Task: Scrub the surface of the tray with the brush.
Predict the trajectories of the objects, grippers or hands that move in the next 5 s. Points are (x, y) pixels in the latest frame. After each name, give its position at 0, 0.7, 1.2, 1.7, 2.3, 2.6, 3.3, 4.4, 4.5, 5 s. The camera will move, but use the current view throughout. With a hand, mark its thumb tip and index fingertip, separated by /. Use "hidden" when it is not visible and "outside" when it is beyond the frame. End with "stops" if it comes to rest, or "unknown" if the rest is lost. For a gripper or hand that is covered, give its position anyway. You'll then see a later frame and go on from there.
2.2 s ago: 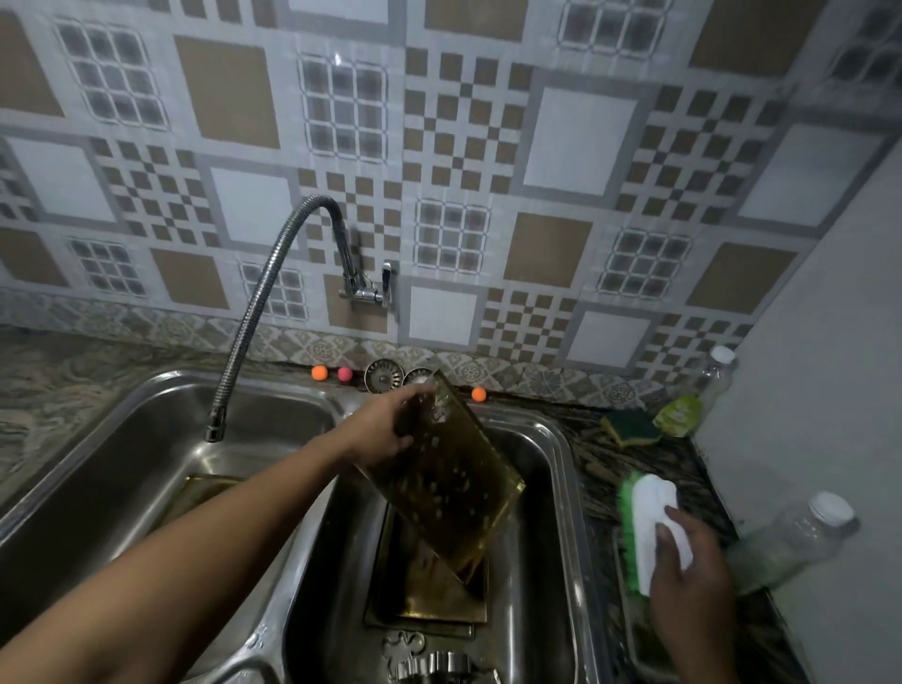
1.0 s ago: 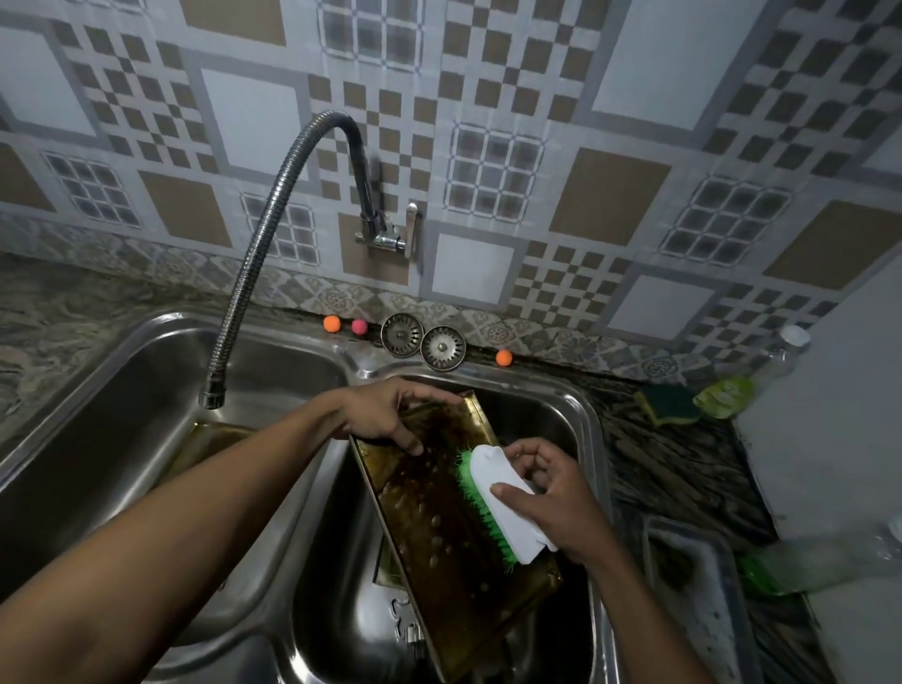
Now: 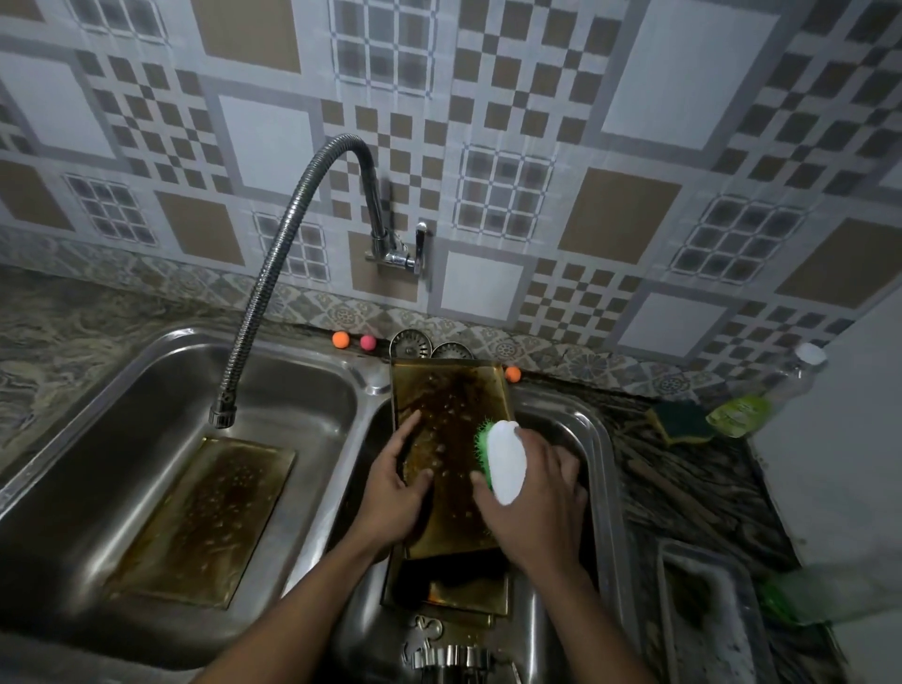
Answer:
white scrub brush with green bristles: (503, 463) (468, 446) (432, 433) (435, 409) (429, 445) (468, 469) (509, 434) (436, 422) (429, 457) (446, 446)
stained brown metal tray: (451, 458) (462, 460) (474, 457) (466, 459) (458, 434) (426, 442) (455, 424) (469, 436) (454, 432) (452, 431)
left hand: (429, 467)/(423, 410) (437, 460)/(416, 399) (430, 447)/(411, 401) (425, 444)/(405, 397) (400, 424)/(395, 388) (385, 436)/(364, 395) (403, 453)/(415, 384) (422, 432)/(410, 381) (403, 427)/(389, 380) (405, 426)/(395, 382)
right hand: (475, 476)/(514, 432) (454, 459)/(485, 405) (443, 418)/(447, 389) (451, 390)/(454, 366) (440, 444)/(445, 412) (482, 467)/(489, 431) (529, 427)/(538, 391) (454, 417)/(457, 375) (446, 453)/(446, 413) (464, 437)/(466, 401)

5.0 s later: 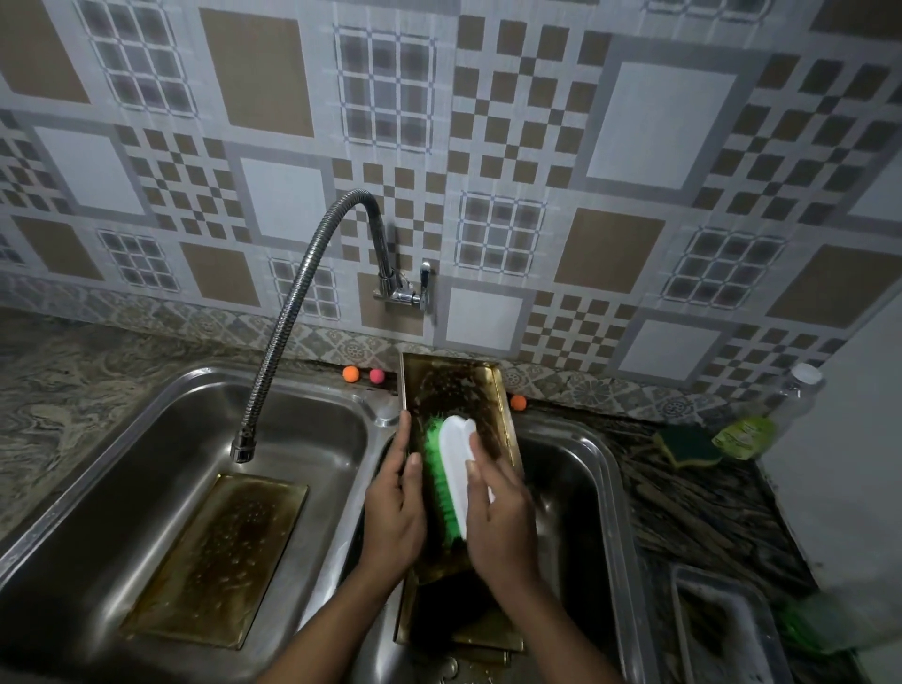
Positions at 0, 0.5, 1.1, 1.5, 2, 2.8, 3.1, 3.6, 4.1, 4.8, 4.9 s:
white scrub brush with green bristles: (454, 472) (549, 474) (571, 487) (505, 470) (494, 459) (519, 452) (456, 495) (446, 499) (492, 465) (446, 442) (437, 473)
stained brown metal tray: (459, 458) (450, 482) (502, 452) (466, 462) (490, 512) (490, 507) (457, 467) (464, 467) (468, 502) (479, 519) (452, 504)
left hand: (414, 455)/(403, 412) (387, 471)/(402, 443) (517, 488)/(520, 444) (481, 477)/(462, 423) (456, 486)/(442, 430) (450, 464)/(441, 421) (412, 430)/(404, 400) (408, 438)/(401, 405) (433, 454)/(428, 418) (431, 467)/(424, 430) (405, 459)/(396, 423)
right hand: (470, 463)/(472, 428) (547, 479)/(532, 468) (541, 487)/(543, 480) (483, 504)/(474, 480) (515, 457)/(508, 427) (540, 448)/(541, 423) (488, 493)/(481, 458) (468, 500)/(463, 465) (515, 467)/(516, 435) (469, 430)/(465, 403) (460, 463)/(451, 432)

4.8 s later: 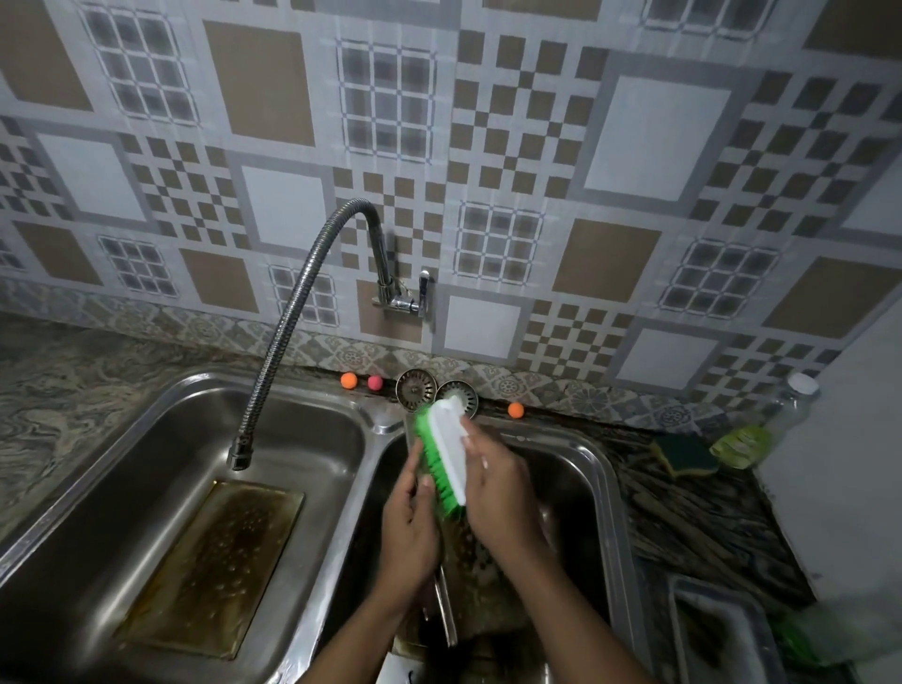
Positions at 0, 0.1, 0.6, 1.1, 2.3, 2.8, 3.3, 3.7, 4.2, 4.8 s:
white scrub brush with green bristles: (444, 451) (435, 482) (529, 508) (569, 506) (270, 545) (270, 539) (360, 491) (601, 568) (717, 644) (712, 641)
stained brown metal tray: (476, 529) (450, 513) (468, 532) (504, 497) (227, 560) (220, 557) stops
left hand: (429, 476)/(423, 438) (403, 467)/(395, 431) (480, 494)/(480, 462) (464, 503)/(460, 476) (163, 566)/(180, 538) (157, 545)/(180, 515) (294, 513)/(303, 492) (450, 565)/(438, 561) (457, 590)/(442, 588) (436, 573)/(422, 547)
right hand: (468, 439)/(464, 412) (458, 472)/(450, 441) (490, 556)/(497, 512) (537, 528)/(544, 507) (242, 566)/(249, 538) (255, 562)/(265, 526) (363, 506)/(380, 475) (613, 572)/(619, 543) (737, 643)/(732, 619) (721, 639)/(721, 622)

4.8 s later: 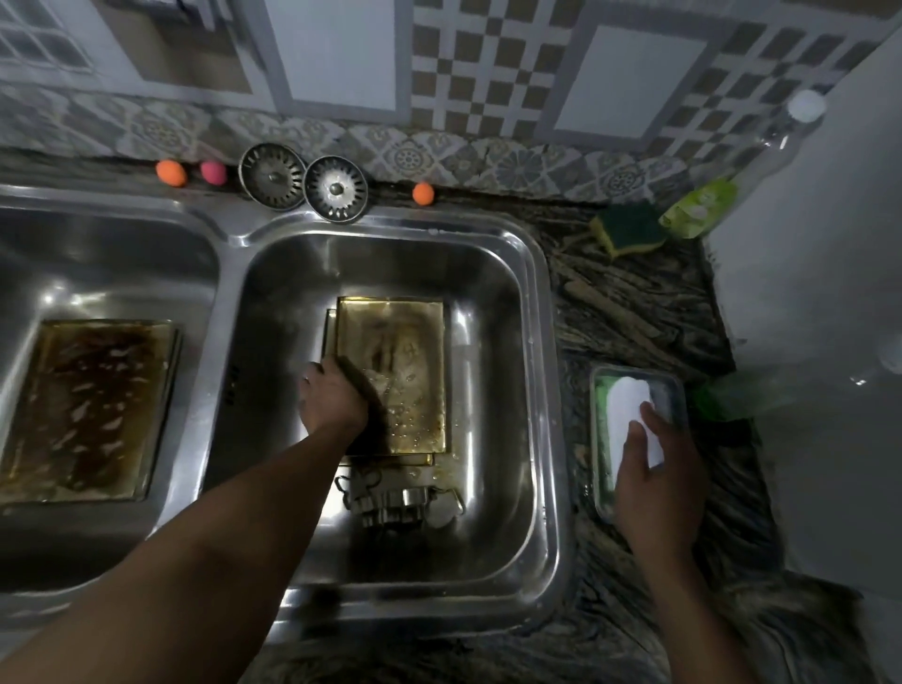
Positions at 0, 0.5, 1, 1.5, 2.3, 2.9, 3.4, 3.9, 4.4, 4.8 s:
white scrub brush with green bristles: (627, 426) (626, 421) (629, 425) (653, 372) (354, 237) (362, 254) (369, 315) (353, 350) (305, 368) (366, 244)
stained golden metal tray: (392, 375) (379, 377) (355, 325) (346, 299) (338, 334) (346, 350) (322, 343) (290, 306) (290, 299) (351, 340)
left hand: (352, 393)/(333, 370) (328, 374)/(316, 368) (288, 363)/(284, 338) (266, 347)/(263, 318) (278, 328)/(259, 271) (288, 332)/(252, 271) (251, 330)/(232, 280) (219, 298)/(184, 248) (210, 294)/(180, 249) (291, 323)/(265, 267)
right hand: (636, 425)/(639, 407) (634, 420)/(638, 399) (630, 434)/(637, 410) (657, 383)/(667, 348) (357, 232)/(368, 199) (371, 240)/(376, 213) (378, 311)/(380, 271) (363, 350)/(366, 312) (324, 367)/(324, 325) (374, 226)/(376, 199)

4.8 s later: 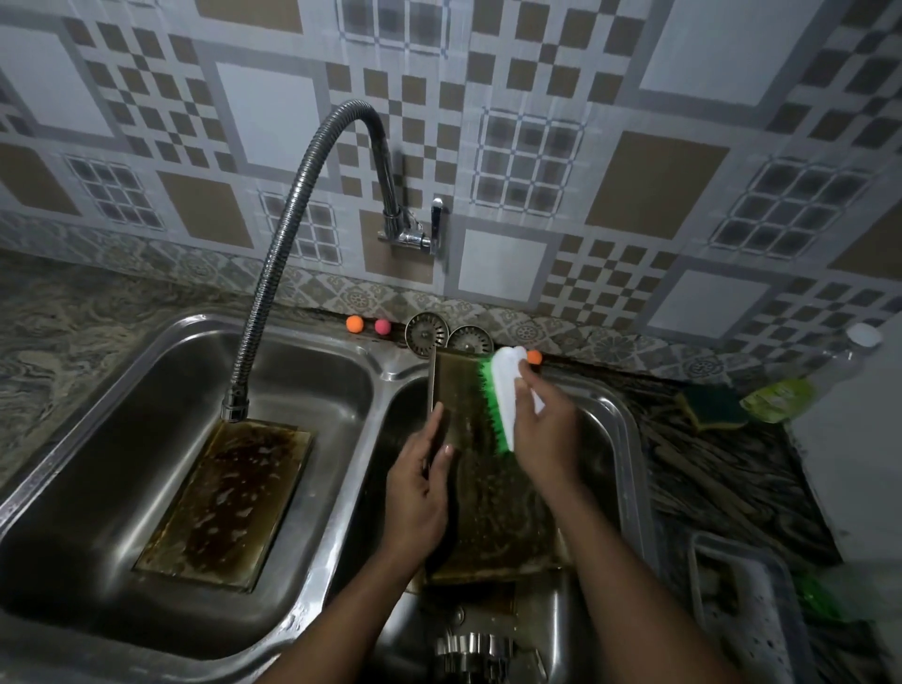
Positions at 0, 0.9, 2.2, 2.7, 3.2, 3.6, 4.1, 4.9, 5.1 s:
white scrub brush with green bristles: (509, 395) (470, 483) (529, 484) (514, 457) (519, 468) (474, 451) (470, 423) (498, 511) (499, 478)
stained golden metal tray: (490, 468) (436, 433) (494, 404) (483, 465) (487, 480) (455, 449) (484, 467) (442, 454) (465, 463)
left hand: (450, 447)/(441, 403) (405, 430)/(387, 382) (493, 508)/(499, 425) (454, 495)/(452, 437) (458, 497)/(457, 438) (443, 464)/(434, 407) (455, 453)/(461, 412) (415, 447)/(401, 405) (439, 453)/(430, 411)
right hand: (519, 384)/(520, 364) (481, 474)/(478, 446) (523, 422)/(520, 455) (527, 443)/(525, 418) (532, 455)/(533, 430) (492, 437)/(492, 410) (487, 406)/(489, 380) (512, 502)/(515, 466) (515, 466)/(518, 435)

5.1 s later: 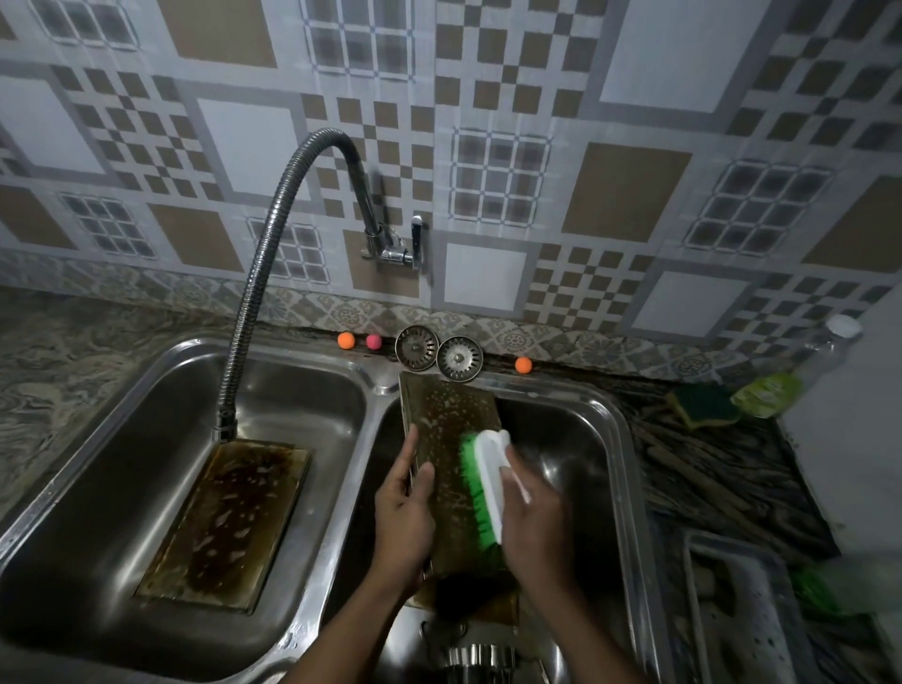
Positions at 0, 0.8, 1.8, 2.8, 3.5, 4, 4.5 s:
white scrub brush with green bristles: (489, 485) (502, 478) (443, 487) (283, 520) (282, 529) (267, 493) (454, 468)
stained golden metal tray: (454, 472) (464, 467) (378, 465) (249, 522) (247, 524) (238, 520) (233, 519)
left hand: (428, 463)/(417, 422) (464, 469)/(480, 450) (271, 509)/(296, 473) (163, 535)/(175, 528) (170, 558)/(182, 528) (186, 520)/(199, 486) (385, 481)/(388, 451)
right hand: (504, 473)/(505, 442) (464, 547)/(466, 489) (403, 514)/(406, 490) (259, 551)/(241, 543) (254, 551)/(268, 531) (268, 503)/(246, 495) (462, 471)/(469, 448)

